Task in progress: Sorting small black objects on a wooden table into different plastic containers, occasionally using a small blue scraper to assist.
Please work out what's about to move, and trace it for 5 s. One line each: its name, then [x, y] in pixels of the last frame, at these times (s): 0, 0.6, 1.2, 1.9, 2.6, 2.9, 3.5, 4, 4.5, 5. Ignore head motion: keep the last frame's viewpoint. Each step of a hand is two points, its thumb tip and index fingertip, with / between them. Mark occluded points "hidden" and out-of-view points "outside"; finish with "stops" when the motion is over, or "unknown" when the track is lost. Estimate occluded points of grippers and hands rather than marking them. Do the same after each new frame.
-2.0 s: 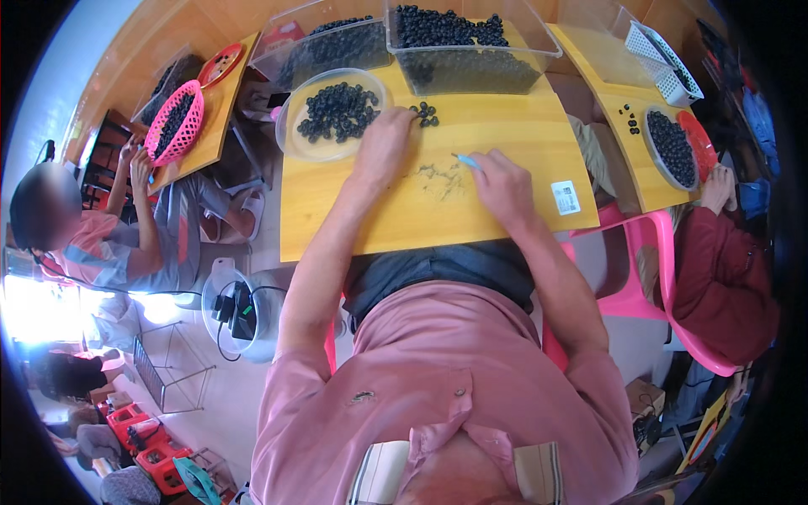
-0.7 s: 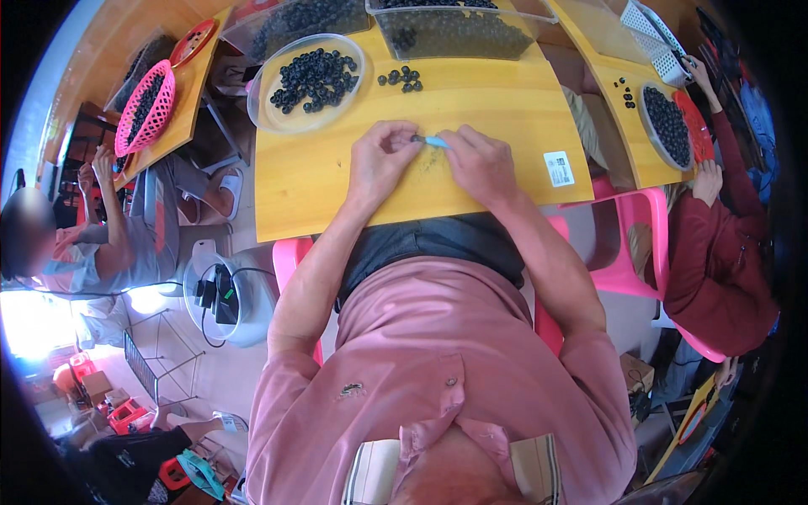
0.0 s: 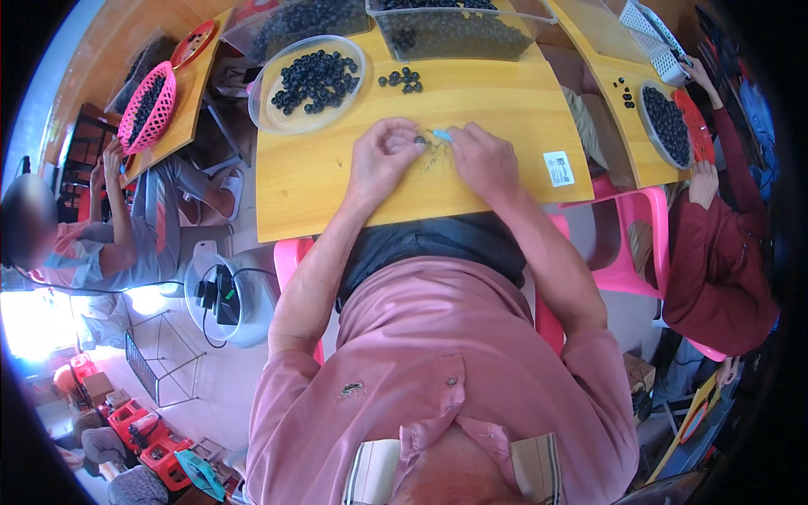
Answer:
small blue scraper: [441, 134] [449, 132] [457, 127] [459, 128] [450, 134] [436, 141] [434, 141] [445, 136] stops
small black cap: hidden hidden hidden [390, 107] [407, 128] [417, 137] [420, 137] [364, 98] hidden hidden
left hand: [421, 145]/[413, 126] [370, 73]/[370, 49] [428, 121]/[421, 89] [389, 114]/[385, 104] [412, 135]/[407, 125] [419, 143]/[413, 124] [422, 145]/[414, 126] [367, 107]/[362, 98] [398, 113]/[393, 97] [403, 125]/[401, 113]

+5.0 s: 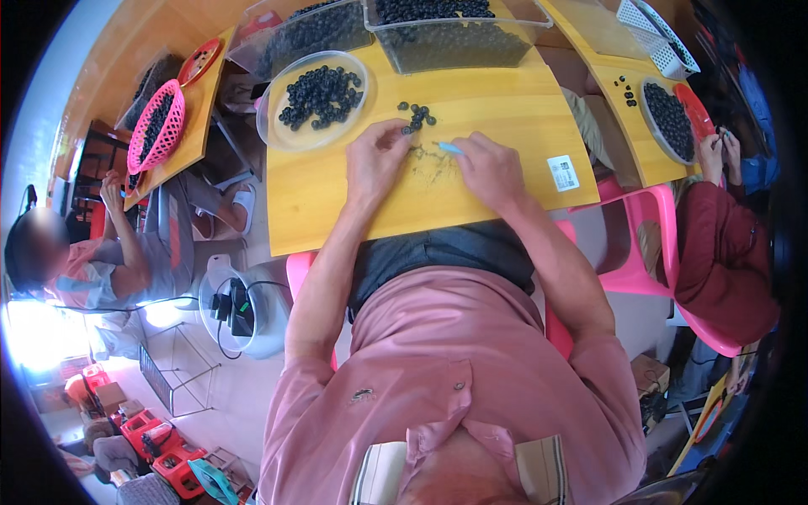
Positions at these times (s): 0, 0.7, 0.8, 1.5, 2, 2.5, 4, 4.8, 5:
small black cap: [408, 130] [424, 145] [425, 146] [428, 145] hidden hidden hidden hidden hidden
small black cap: [403, 106] [403, 106] [403, 106] [403, 106] [403, 106] [402, 106] [422, 149] stops
left hand: [407, 138]/[404, 126] [428, 151]/[424, 135] [429, 152]/[424, 135] [431, 153]/[422, 133] [334, 99]/[328, 82] [402, 109]/[404, 100] [426, 156]/[419, 140] stops

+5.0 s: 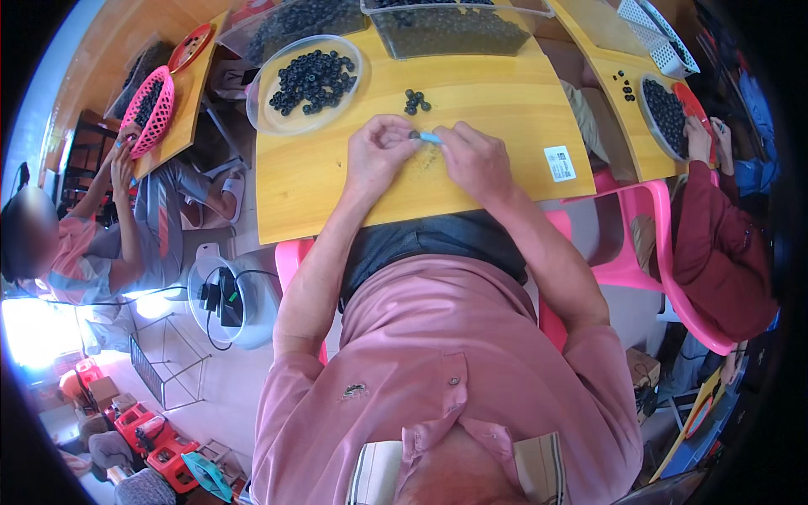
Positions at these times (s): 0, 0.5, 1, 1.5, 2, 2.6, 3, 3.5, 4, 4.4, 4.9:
small blue scraper: [429, 136] [452, 128] [452, 126] [451, 128] [449, 131] [449, 131] [437, 136] [433, 137] [448, 127] stops
small black cap: [414, 134] [391, 114] hidden hidden hidden hidden hidden hidden hidden hidden hidden
small black cap: [410, 110] [410, 110] [410, 111] [408, 118] [412, 130] [414, 131] [417, 132] [419, 134] [418, 133] [327, 84] hidden
left hand: [418, 141]/[409, 125] [388, 123]/[384, 109] [410, 117]/[412, 107] [410, 124]/[413, 113] [418, 136]/[414, 126] [418, 137]/[410, 129] [418, 139]/[413, 125] [422, 142]/[416, 125] [420, 140]/[413, 123] [330, 94]/[326, 82] [409, 108]/[411, 98]
right hand: [441, 144]/[440, 135] [461, 138]/[457, 125] [460, 134]/[457, 125] [459, 134]/[457, 125] [456, 136]/[453, 129] [455, 135]/[453, 128] [448, 143]/[447, 135] [445, 144]/[444, 135] [459, 136]/[457, 130] stops

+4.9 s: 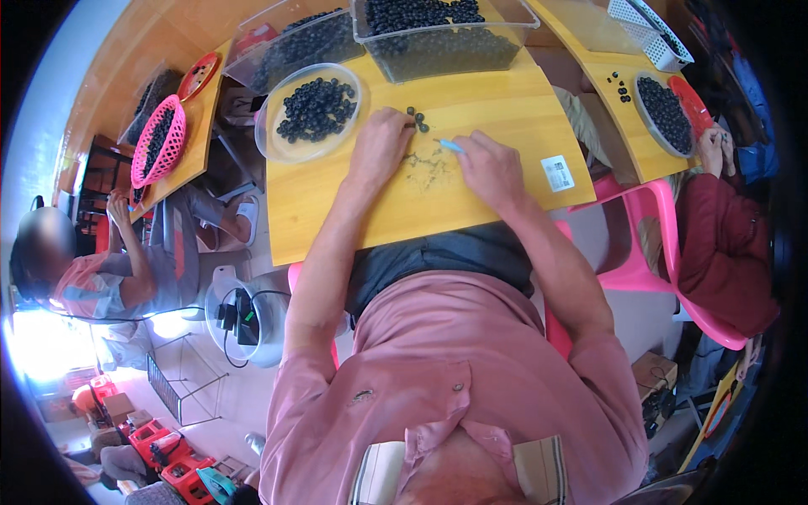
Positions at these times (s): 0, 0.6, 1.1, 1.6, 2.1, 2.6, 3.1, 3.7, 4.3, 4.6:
small blue scraper: [449, 145] [455, 147] [448, 152] [437, 158] [434, 158] [449, 146] [452, 146] [453, 146] [451, 151] [443, 152]
small black cap: [410, 125] [410, 136] [416, 153] [421, 157] [421, 156] [418, 154] [340, 107] hidden hidden hidden
small black cap: [410, 111] [410, 111] [410, 111] [410, 111] [410, 111] [410, 111] [410, 111] [412, 110] [411, 156] [415, 158]
left hand: [411, 130]/[412, 120] [419, 141]/[414, 132] [421, 161]/[417, 152] [424, 163]/[419, 147] [424, 164]/[417, 147] [422, 162]/[414, 144] [342, 119]/[336, 106] [415, 110]/[411, 104] [416, 162]/[414, 151] [421, 165]/[417, 151]
right hand: [457, 151]/[457, 145] [463, 152]/[462, 145] [454, 158]/[452, 149] [447, 165]/[445, 156] [446, 165]/[444, 156] [460, 155]/[458, 148] [462, 155]/[457, 143] [461, 152]/[459, 144] [457, 156]/[454, 147] [453, 158]/[452, 150]

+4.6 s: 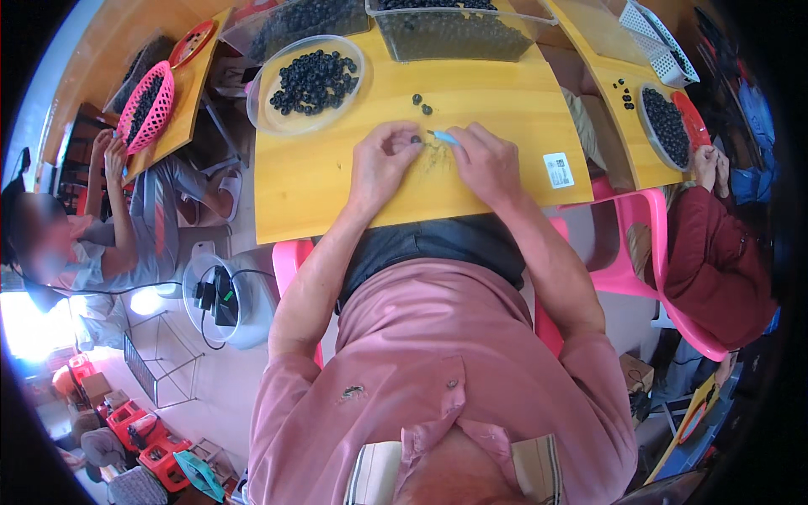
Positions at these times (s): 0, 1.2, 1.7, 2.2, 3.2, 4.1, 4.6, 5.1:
small blue scraper: [443, 136] [449, 136] [459, 141] [455, 129] [463, 125] [452, 133] [439, 143] [443, 135]
small black cap: [415, 139] [399, 125] hidden hidden hidden hidden hidden hidden
small black cap: [417, 98] [417, 98] [417, 98] [417, 98] [413, 102] [414, 134] [422, 138] [422, 139]
left hand: [419, 147]/[415, 133] [398, 132]/[395, 120] [436, 154]/[450, 139] outside [410, 99]/[417, 88] [415, 141]/[411, 126] [423, 146]/[419, 128] [423, 147]/[419, 127]
right hand: [453, 144]/[452, 135] [453, 143]/[457, 136] [458, 142]/[461, 135] [457, 137]/[457, 129] [468, 129]/[469, 126] [458, 137]/[457, 129] [447, 148]/[447, 140] [450, 145]/[450, 137]

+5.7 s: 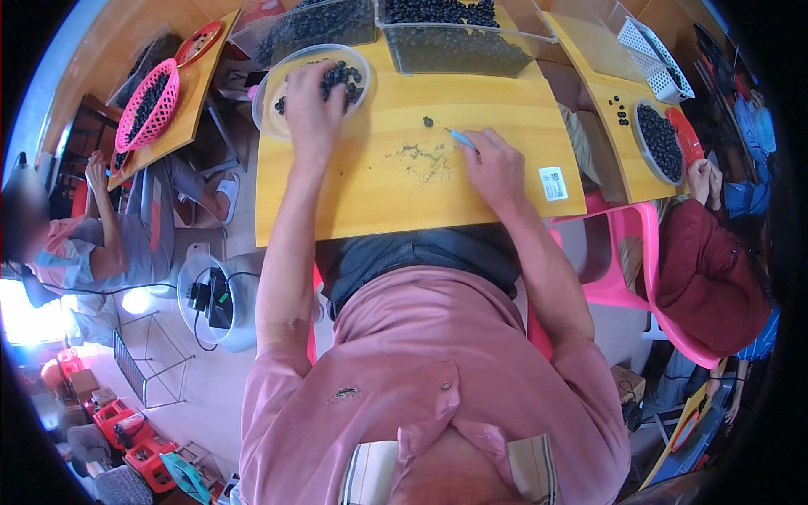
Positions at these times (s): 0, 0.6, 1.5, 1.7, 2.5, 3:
small blue scraper: [461, 139] [464, 138] [437, 150] [440, 149] [451, 142] [472, 132]
small black cap: [428, 121] [421, 128] [420, 146] [421, 146] [418, 143] hidden
left hand: [340, 89]/[339, 70] [420, 135]/[420, 119] [421, 153]/[418, 133] [422, 154]/[419, 132] [420, 150]/[416, 130] [326, 94]/[310, 71]
right hand: [463, 143]/[464, 139] [464, 142]/[466, 138] [445, 159]/[446, 151] unknown

